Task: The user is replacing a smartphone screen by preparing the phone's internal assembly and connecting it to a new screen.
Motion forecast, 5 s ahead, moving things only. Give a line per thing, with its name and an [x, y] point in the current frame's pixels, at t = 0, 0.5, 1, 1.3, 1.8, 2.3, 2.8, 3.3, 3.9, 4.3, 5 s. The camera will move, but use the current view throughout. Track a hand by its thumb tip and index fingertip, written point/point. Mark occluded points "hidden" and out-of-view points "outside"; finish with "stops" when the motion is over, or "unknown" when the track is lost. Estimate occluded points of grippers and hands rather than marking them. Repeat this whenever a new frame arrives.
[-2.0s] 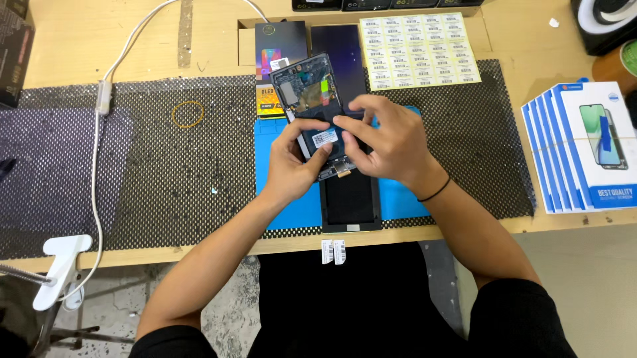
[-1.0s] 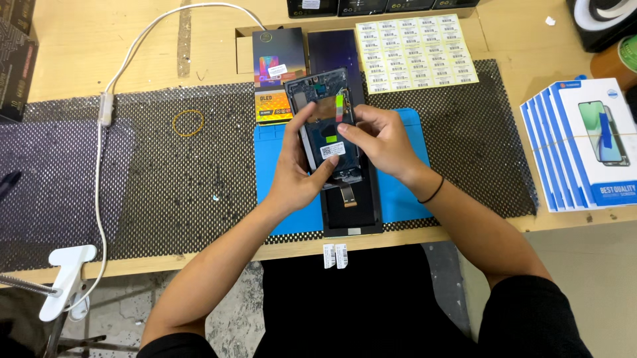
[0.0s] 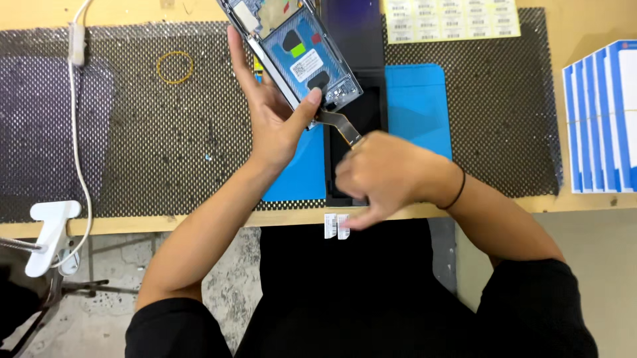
phone screen assembly with flex cable: [292, 45] [290, 51] [309, 53] [303, 47] [326, 62] [330, 63] [327, 66] stops
small white barcode sticker: [343, 227] [359, 195] [377, 158] [389, 133] [376, 92] [386, 96] [379, 74] [406, 55] [406, 54] [397, 53] [388, 63]
left hand: [315, 90]/[228, 33] [311, 91]/[229, 37] [330, 109]/[251, 33] [323, 105]/[244, 32] [338, 124]/[273, 35] [333, 105]/[271, 26] [333, 110]/[268, 26] [335, 125]/[277, 27] [330, 124]/[283, 36] [332, 120]/[280, 36] [335, 124]/[278, 28]
right hand: [340, 225]/[366, 194] [335, 230]/[344, 226] [371, 181]/[395, 173] [383, 167]/[405, 143] [368, 101]/[363, 75] [366, 100]/[365, 90] [376, 78]/[368, 61] [407, 55]/[406, 47] [413, 47]/[402, 49] [399, 57]/[410, 11] [394, 62]/[384, 48]

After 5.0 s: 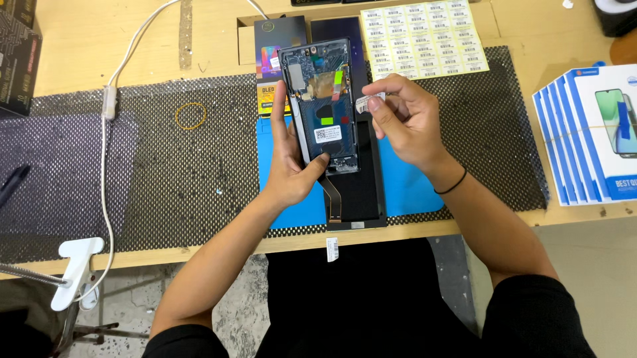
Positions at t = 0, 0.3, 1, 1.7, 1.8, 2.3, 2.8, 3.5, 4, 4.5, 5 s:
phone screen assembly with flex cable: [320, 109] [319, 107] [321, 112] [320, 110] [318, 109] [335, 118] [348, 126] [347, 128] [347, 129] [343, 125] [317, 110]
small white barcode sticker: [369, 101] [368, 102] [368, 104] [355, 124] [351, 129] [339, 138] [335, 146] [335, 147] [336, 143] [365, 115] [327, 135]
left hand: [328, 154]/[276, 81] [326, 152]/[274, 81] [324, 155]/[277, 83] [327, 147]/[274, 83] [328, 145]/[272, 84] [330, 149]/[305, 98] [336, 153]/[321, 102] [336, 155]/[327, 102] [334, 155]/[326, 104] [336, 152]/[322, 104] [329, 146]/[300, 98]
right hand: [374, 101]/[364, 90] [373, 101]/[363, 90] [372, 103]/[363, 92] [351, 123]/[348, 106] [348, 130]/[344, 109] [344, 131]/[342, 130] [342, 130]/[337, 136] [338, 141]/[319, 130] [338, 144]/[320, 125] [370, 120]/[365, 94] [336, 136]/[325, 136]

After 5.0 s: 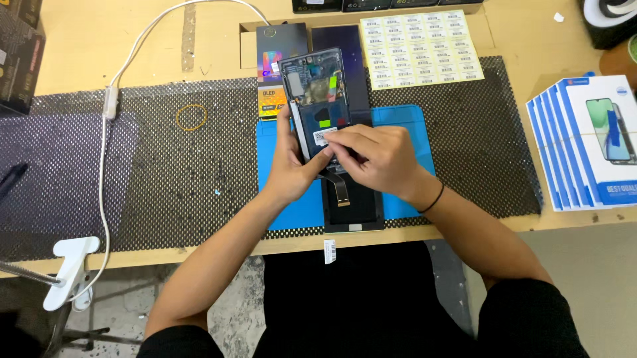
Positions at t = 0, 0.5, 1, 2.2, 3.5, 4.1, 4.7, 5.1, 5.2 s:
phone screen assembly with flex cable: [317, 113] [313, 116] [309, 112] [319, 114] [324, 119] [330, 120] [323, 121] stops
small white barcode sticker: [326, 136] [342, 128] [348, 117] [349, 118] [324, 137] [327, 132] [365, 107] stops
left hand: [329, 149]/[301, 101] [306, 126]/[297, 104] [319, 135]/[293, 104] [327, 149]/[305, 104] [330, 151]/[303, 102] [333, 153]/[309, 104] [327, 146]/[301, 99] [337, 152]/[307, 97] [332, 143]/[309, 102]
right hand: [336, 138]/[325, 138] [347, 128]/[349, 126] [352, 118]/[362, 102] [357, 113]/[353, 111] [331, 143]/[336, 134] [334, 136]/[342, 127] [373, 101]/[369, 101] stops

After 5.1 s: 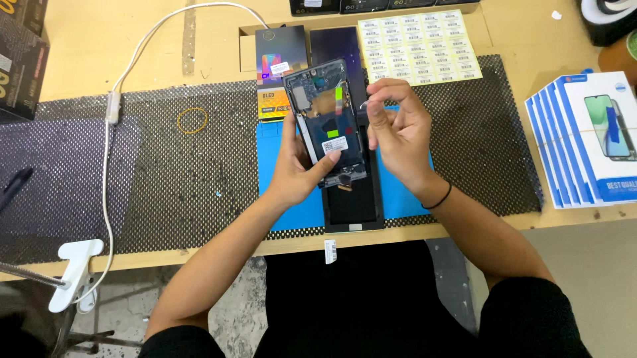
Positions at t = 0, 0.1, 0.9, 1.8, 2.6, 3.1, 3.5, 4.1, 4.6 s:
small white barcode sticker: [364, 104] [363, 106] [355, 115] [366, 104] [326, 139] [328, 142] [327, 140] [342, 130] [347, 122]
left hand: [336, 152]/[305, 97] [331, 143]/[308, 103] [327, 135]/[308, 109] [314, 128]/[303, 111] [333, 153]/[313, 106] [334, 151]/[317, 107] [335, 155]/[316, 107] [329, 161]/[311, 105] [324, 150]/[303, 103]
right hand: [374, 100]/[372, 101] [371, 103]/[369, 103] [362, 114]/[360, 109] [377, 103]/[374, 77] [335, 134]/[336, 133] [333, 136]/[337, 136] [336, 137]/[338, 137] [349, 123]/[347, 113] [355, 116]/[353, 116]

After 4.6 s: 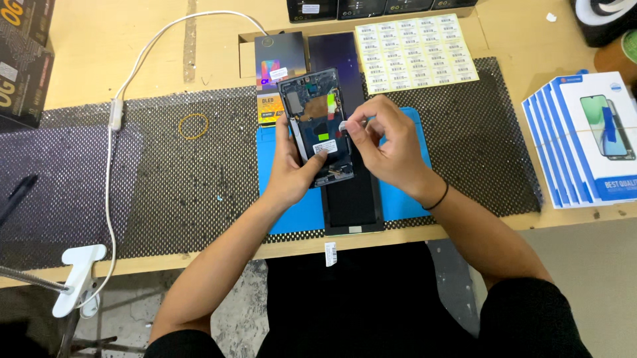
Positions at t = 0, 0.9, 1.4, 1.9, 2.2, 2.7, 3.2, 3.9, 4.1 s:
phone screen assembly with flex cable: [317, 128] [316, 126] [322, 128] [322, 130] [320, 130] [322, 140] stops
small white barcode sticker: [343, 126] [339, 123] [330, 139] [325, 141] [325, 141] [334, 133] stops
left hand: [322, 154]/[301, 108] [325, 149]/[294, 107] [339, 166]/[302, 111] [330, 164]/[301, 114] [328, 152]/[306, 111] [305, 132]/[306, 105] [313, 134]/[304, 112] [312, 135]/[301, 110] [306, 134]/[297, 105]
right hand: [352, 120]/[350, 120] [344, 127]/[344, 120] [335, 137]/[333, 133] [334, 146]/[333, 129] [330, 147]/[333, 137] [338, 135]/[337, 128] stops

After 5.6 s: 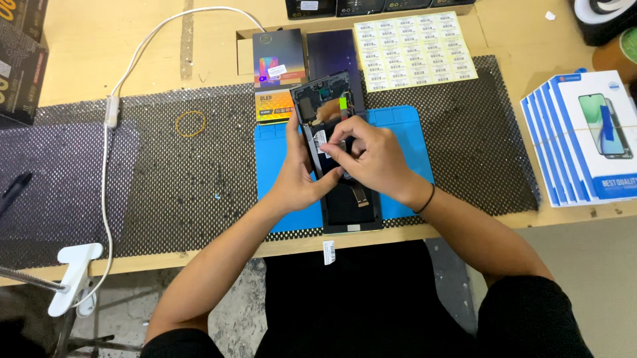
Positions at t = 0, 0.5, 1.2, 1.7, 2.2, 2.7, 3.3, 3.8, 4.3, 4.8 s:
phone screen assembly with flex cable: [329, 127] [330, 127] [331, 128] [332, 128] [333, 129] [328, 129] [332, 133] [339, 138] stops
small white barcode sticker: [320, 142] [322, 142] [322, 143] [323, 142] [323, 141] [320, 142] [323, 145] [328, 150] stops
left hand: [338, 172]/[297, 107] [339, 170]/[299, 106] [337, 170]/[300, 106] [338, 171]/[302, 106] [337, 171]/[304, 107] [332, 164]/[298, 106] [334, 170]/[306, 108] [340, 175]/[313, 109] stops
right hand: [330, 146]/[335, 140] [329, 148]/[335, 137] [331, 148]/[335, 136] [332, 149]/[336, 135] [330, 148]/[340, 136] [332, 138]/[360, 83] [325, 146]/[343, 97] [327, 140]/[344, 101] [328, 145]/[342, 100] [334, 143]/[345, 95]

